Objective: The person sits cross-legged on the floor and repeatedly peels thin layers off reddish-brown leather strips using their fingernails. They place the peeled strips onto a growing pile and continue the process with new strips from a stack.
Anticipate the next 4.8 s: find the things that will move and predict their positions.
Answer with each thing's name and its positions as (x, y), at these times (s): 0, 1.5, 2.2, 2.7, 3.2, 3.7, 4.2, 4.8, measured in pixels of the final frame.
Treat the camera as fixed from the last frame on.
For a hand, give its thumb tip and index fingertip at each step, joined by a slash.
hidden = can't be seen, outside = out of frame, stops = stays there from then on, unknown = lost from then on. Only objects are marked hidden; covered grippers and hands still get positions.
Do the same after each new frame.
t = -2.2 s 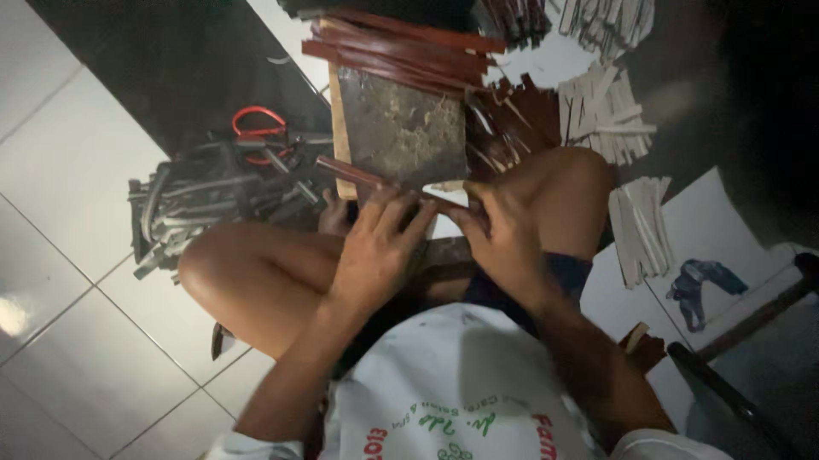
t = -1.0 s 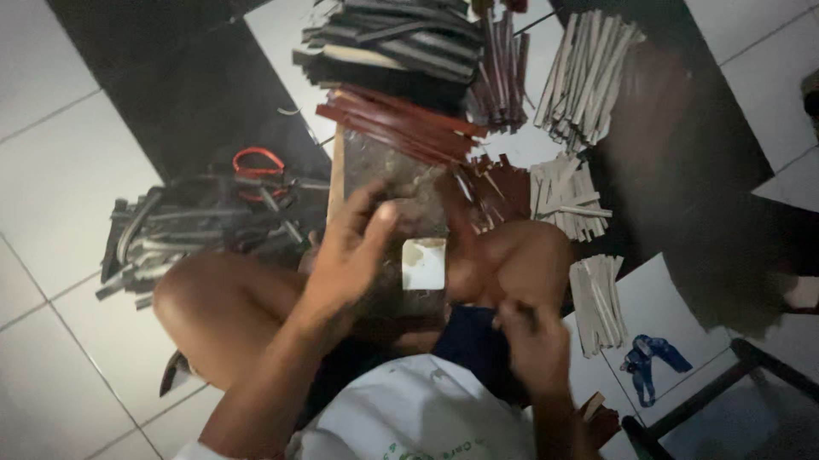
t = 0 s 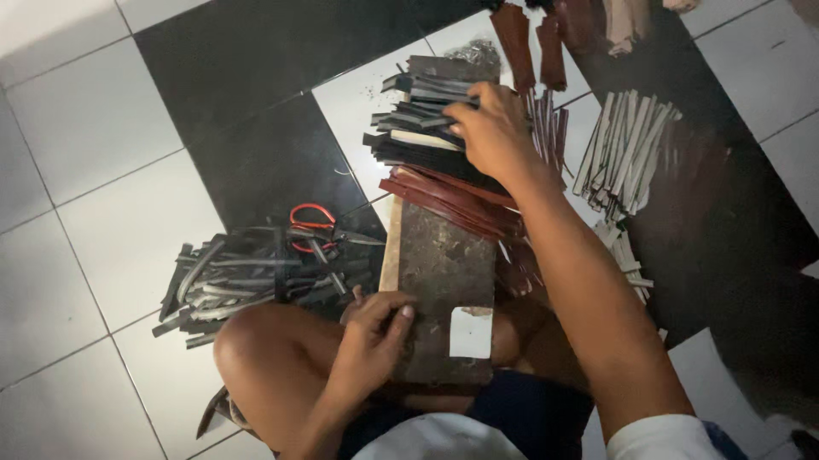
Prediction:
dark gray padding strip: (448, 95) (442, 325) hidden hidden hidden hidden hidden hidden
reddish-brown leather strip: hidden (449, 192) (435, 317) (435, 316) (440, 323) (440, 323) (438, 326) (423, 307)
left hand: (408, 309)/(411, 302) (402, 304)/(391, 290) (389, 298)/(389, 286) (397, 293)/(389, 285) (397, 295)/(394, 281) (396, 312)/(410, 295) (408, 341)/(420, 308) (403, 334)/(416, 301)
right hand: (442, 120)/(435, 96) (487, 208)/(498, 208) (447, 318)/(446, 329) (443, 316)/(444, 329) (451, 325)/(462, 327) (450, 327)/(465, 330) (449, 327)/(463, 327) (429, 307)/(443, 304)

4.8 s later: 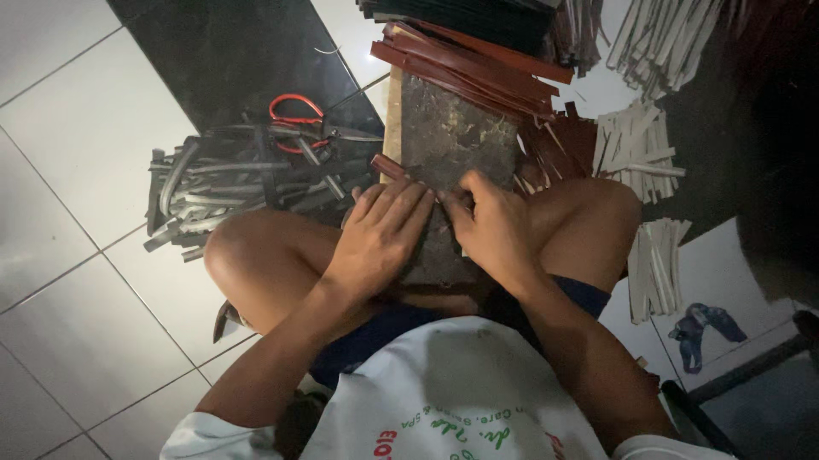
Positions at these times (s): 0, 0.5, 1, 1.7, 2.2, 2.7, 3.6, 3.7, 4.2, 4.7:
reddish-brown leather strip: (436, 197) (446, 201) (445, 199) (448, 205) (446, 204) (446, 205) (455, 211) (458, 213) (489, 228) (525, 259)
left hand: (414, 227)/(428, 189) (411, 223)/(433, 191) (432, 232)/(448, 196) (441, 237)/(463, 207) (467, 251)/(482, 217) (463, 251)/(479, 222) (489, 286)/(489, 272) (493, 287)/(491, 276) (508, 261)/(506, 261) (498, 186)/(501, 196)
right hand: (442, 197)/(459, 193) (472, 215)/(482, 213) (470, 217)/(481, 210) (498, 232)/(504, 229) (494, 233)/(503, 232) (512, 253)/(511, 234) (507, 258)/(519, 238) (505, 254)/(519, 235) (527, 293)/(520, 291) (548, 328)/(542, 329)

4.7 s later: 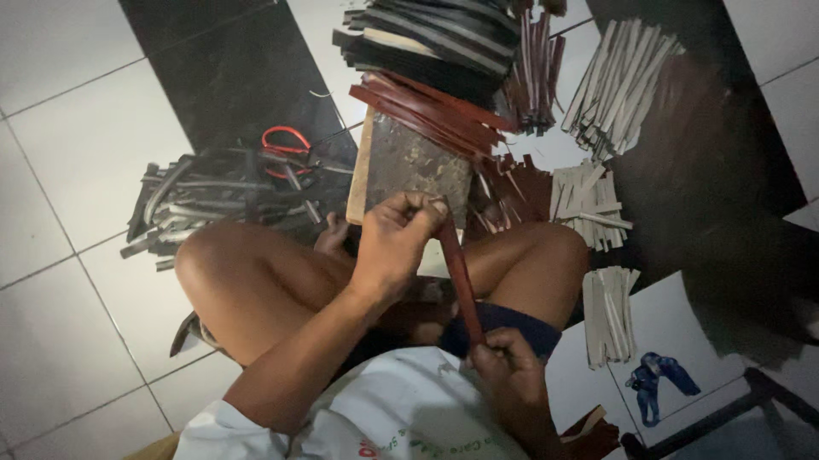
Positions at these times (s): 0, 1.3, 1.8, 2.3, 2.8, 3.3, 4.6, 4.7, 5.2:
dark gray padding strip: hidden (426, 18) (404, 213) (411, 224) (392, 220) hidden hidden hidden hidden
reddish-brown leather strip: hidden hidden hidden (396, 91) (408, 213) (401, 212) (405, 221) stops
left hand: (432, 206)/(437, 216) (369, 212)/(373, 212) (361, 199)/(346, 176) (370, 224)/(368, 196) (358, 212)/(358, 189) (356, 196)/(350, 187) (364, 208)/(377, 195) (367, 224)/(378, 201) (371, 238)/(383, 204)
right hand: (484, 350)/(479, 353) (462, 44)/(465, 33) (431, 240)/(437, 226) (397, 97)/(401, 82) (410, 204)/(413, 197) (403, 211)/(410, 209) (412, 223)/(426, 221) stops

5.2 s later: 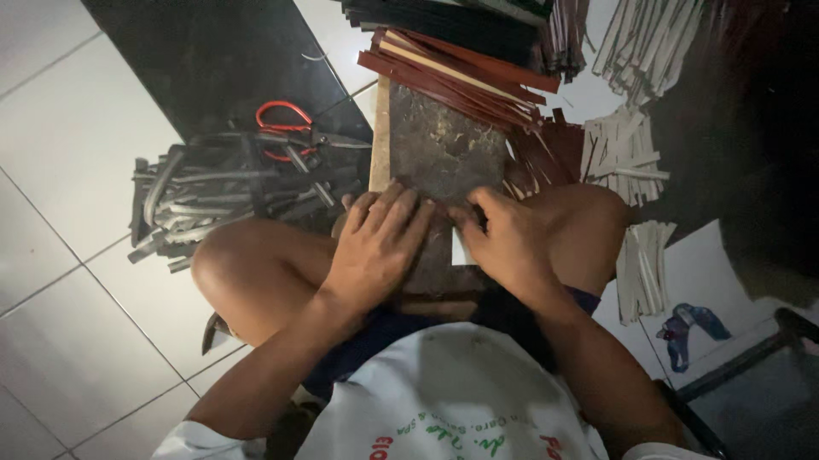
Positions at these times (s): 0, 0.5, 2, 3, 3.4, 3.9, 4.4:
left hand: (414, 236)/(424, 198) (401, 228)/(415, 190) (435, 249)/(453, 214) (450, 252)/(476, 225) (463, 263)/(482, 230) (456, 260)/(481, 233) (451, 267)/(473, 237)
right hand: (453, 214)/(470, 203) (464, 221)/(476, 211) (487, 244)/(494, 234) (493, 247)/(498, 247) (491, 246)/(503, 244) (498, 245)/(505, 238) (504, 242)/(501, 236)

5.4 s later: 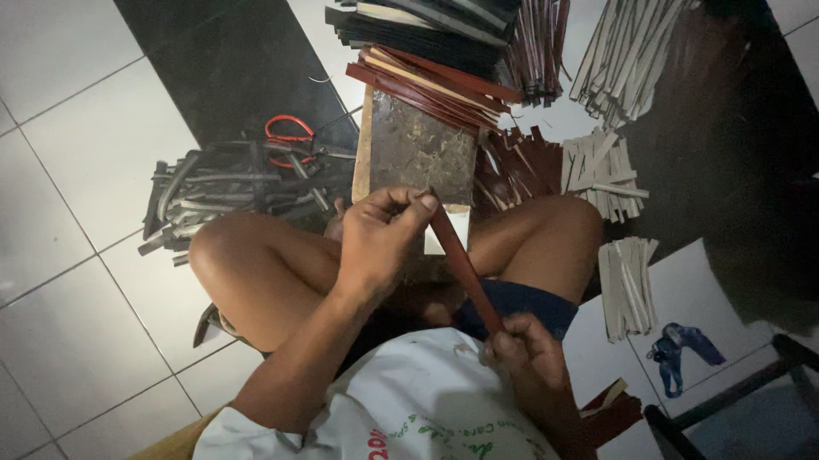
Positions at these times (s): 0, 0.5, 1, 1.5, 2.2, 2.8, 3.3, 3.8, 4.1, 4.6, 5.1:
reddish-brown leather strip: (466, 273) (569, 95) (557, 47) hidden hidden hidden hidden hidden hidden hidden hidden
dark gray padding strip: hidden hidden hidden outside (414, 194) (416, 194) (418, 196) (380, 176) hidden hidden hidden
reddish-brown leather strip: hidden hidden hidden hidden hidden (380, 61) (409, 93) (395, 177) (389, 175) (393, 175) (416, 192)
left hand: (426, 202)/(428, 211) (417, 200)/(418, 171) (355, 213)/(365, 203) (367, 195)/(372, 189) (364, 186)/(348, 159) (371, 187)/(370, 164) (371, 178)/(359, 157) (368, 176)/(363, 167) (361, 173)/(360, 166) (370, 166)/(360, 161) (372, 169)/(362, 165)
right hand: (503, 336)/(496, 340) (577, 186)/(574, 183) (539, 59)/(547, 54) outside (441, 214)/(443, 200) (386, 71)/(369, 53) (436, 108)/(443, 84) (391, 174)/(398, 160) (386, 169)/(395, 157) (389, 172)/(401, 157) (417, 194)/(427, 194)

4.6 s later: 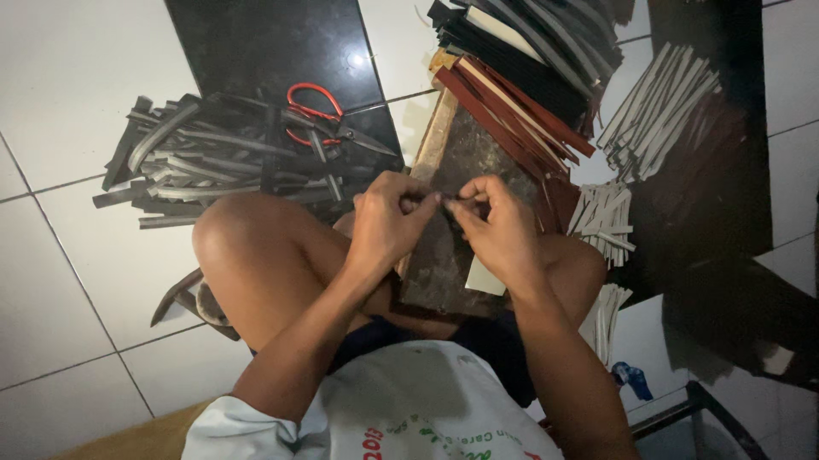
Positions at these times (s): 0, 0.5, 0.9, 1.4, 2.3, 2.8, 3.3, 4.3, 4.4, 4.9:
reddish-brown leather strip: (456, 212) (474, 234) (473, 235) (474, 237) (473, 238) (473, 239) (472, 241) (468, 242) stops
left hand: (435, 198)/(423, 188) (434, 199)/(421, 190) (431, 206)/(441, 194) (435, 250)/(448, 222) (434, 249)/(459, 220) (443, 257)/(469, 230) (458, 272)/(482, 240) (472, 287)/(501, 262) (473, 292)/(509, 269) (468, 290)/(509, 273)
right hand: (451, 207)/(466, 194) (477, 239)/(482, 237) (476, 240)/(485, 242) (477, 240)/(492, 244) (491, 260)/(496, 258) (492, 257)/(499, 254) (505, 274)/(511, 267) (509, 285)/(510, 276) (506, 285)/(506, 277) (498, 277)/(498, 278)

